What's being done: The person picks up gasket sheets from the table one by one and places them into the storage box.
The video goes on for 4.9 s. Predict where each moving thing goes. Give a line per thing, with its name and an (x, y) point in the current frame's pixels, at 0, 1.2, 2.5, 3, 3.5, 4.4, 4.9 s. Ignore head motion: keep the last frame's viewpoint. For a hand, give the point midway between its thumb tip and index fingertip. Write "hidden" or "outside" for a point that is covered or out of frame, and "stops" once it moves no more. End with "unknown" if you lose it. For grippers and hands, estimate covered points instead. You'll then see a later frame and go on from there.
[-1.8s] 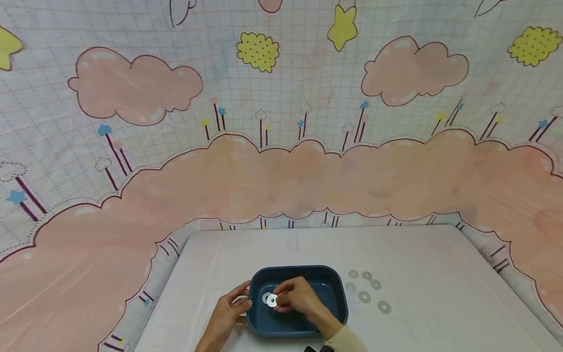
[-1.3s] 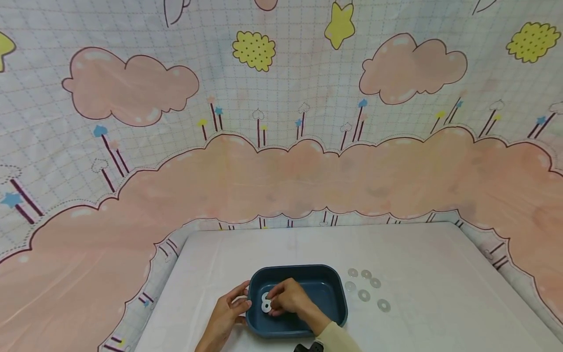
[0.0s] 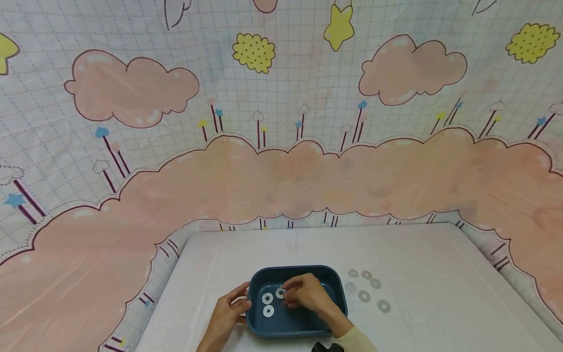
dark blue storage box: (296, 302) (294, 293) stops
silver ring gasket: (268, 311) (267, 303) stops
left hand: (246, 292) (244, 283) stops
right hand: (278, 292) (354, 258) (374, 282) (371, 285) (370, 285) (373, 282) (368, 276)

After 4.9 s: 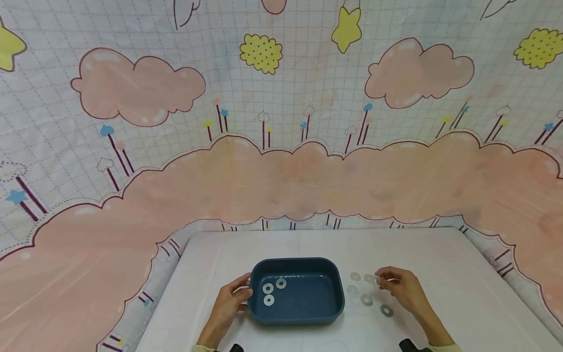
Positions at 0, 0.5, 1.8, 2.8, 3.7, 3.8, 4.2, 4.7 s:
silver ring gasket: (377, 282) (363, 274) (317, 271) (289, 283) (284, 295) stops
right hand: (371, 278) (360, 270) (313, 267) (283, 280) (279, 292) (279, 292) (283, 287) (292, 275)

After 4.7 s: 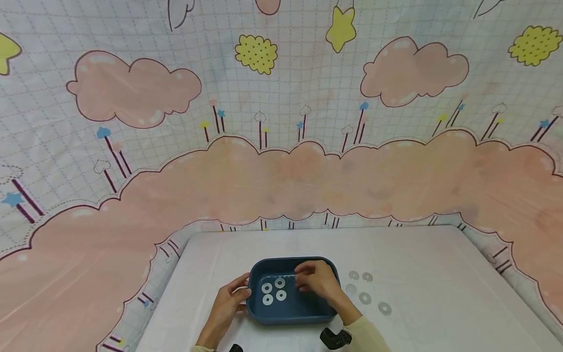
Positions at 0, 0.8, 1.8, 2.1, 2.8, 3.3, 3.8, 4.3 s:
right hand: (290, 274) (321, 266) (362, 265) (365, 266) (364, 273) stops

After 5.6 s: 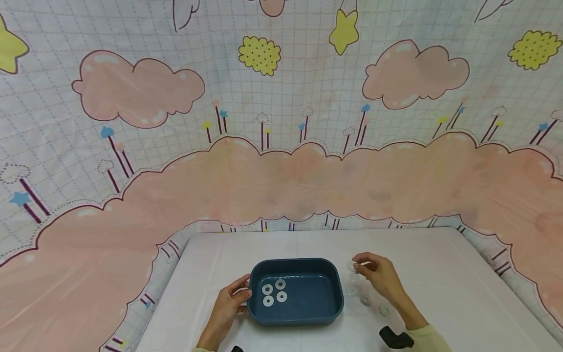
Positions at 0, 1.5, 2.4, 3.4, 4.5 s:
silver ring gasket: (353, 266) (315, 263) (299, 273) (295, 283) (292, 284)
right hand: (349, 263) (310, 260) (295, 271) (290, 280) (297, 269)

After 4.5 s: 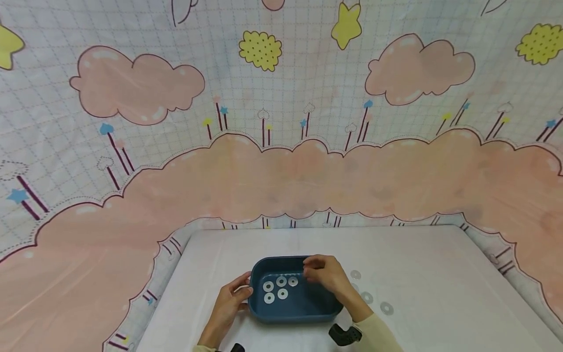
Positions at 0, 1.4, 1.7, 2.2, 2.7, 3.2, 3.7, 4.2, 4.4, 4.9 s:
silver ring gasket: (387, 308) (387, 308) (387, 308) (387, 308) (387, 308) (386, 307) (387, 307) (387, 308) (384, 306) (376, 291)
right hand: (298, 267) (356, 268) (366, 272) (376, 283) (380, 297) (379, 305) (379, 308) (380, 304) (378, 301) (369, 286)

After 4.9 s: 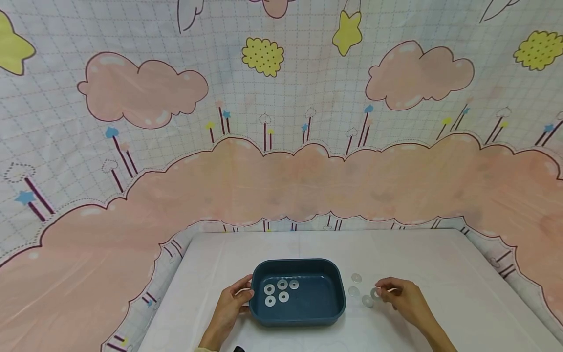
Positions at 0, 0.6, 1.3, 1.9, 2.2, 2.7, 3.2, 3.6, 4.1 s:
silver ring gasket: (376, 293) (360, 276) (336, 270) (315, 274) (308, 277) (300, 281) (296, 288) (296, 292) (295, 294)
right hand: (370, 289) (355, 273) (331, 266) (311, 270) (304, 272) (297, 278) (293, 284) stops

